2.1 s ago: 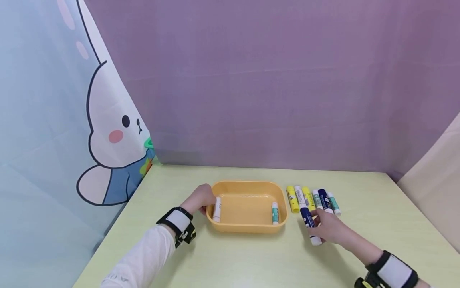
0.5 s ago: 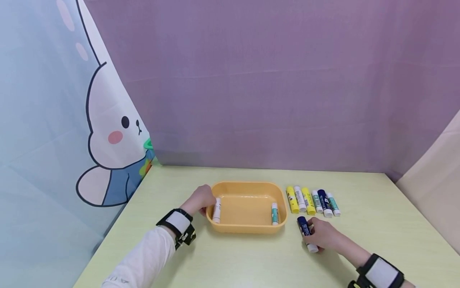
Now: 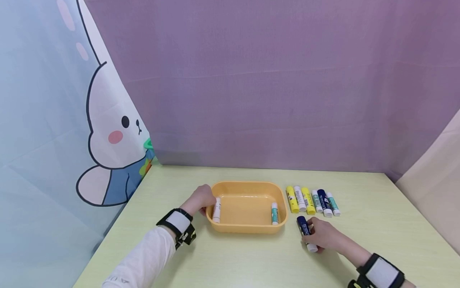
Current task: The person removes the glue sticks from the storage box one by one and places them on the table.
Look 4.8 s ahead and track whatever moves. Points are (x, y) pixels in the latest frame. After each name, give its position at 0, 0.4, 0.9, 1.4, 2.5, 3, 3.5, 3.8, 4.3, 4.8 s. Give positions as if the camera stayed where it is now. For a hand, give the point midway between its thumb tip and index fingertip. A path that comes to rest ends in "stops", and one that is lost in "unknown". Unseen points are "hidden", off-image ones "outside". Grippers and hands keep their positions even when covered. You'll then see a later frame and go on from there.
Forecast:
right hand: (304, 233) (304, 233) (307, 220) (298, 183) (234, 179) (220, 198) (215, 209) (215, 211) (211, 215) unknown

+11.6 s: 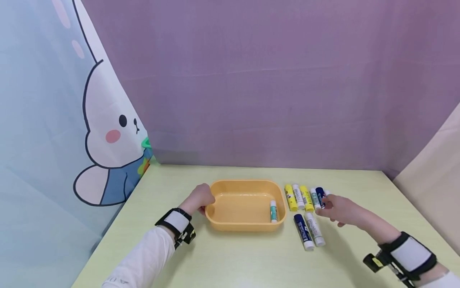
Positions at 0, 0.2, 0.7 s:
right hand: (318, 207) (313, 198) unknown

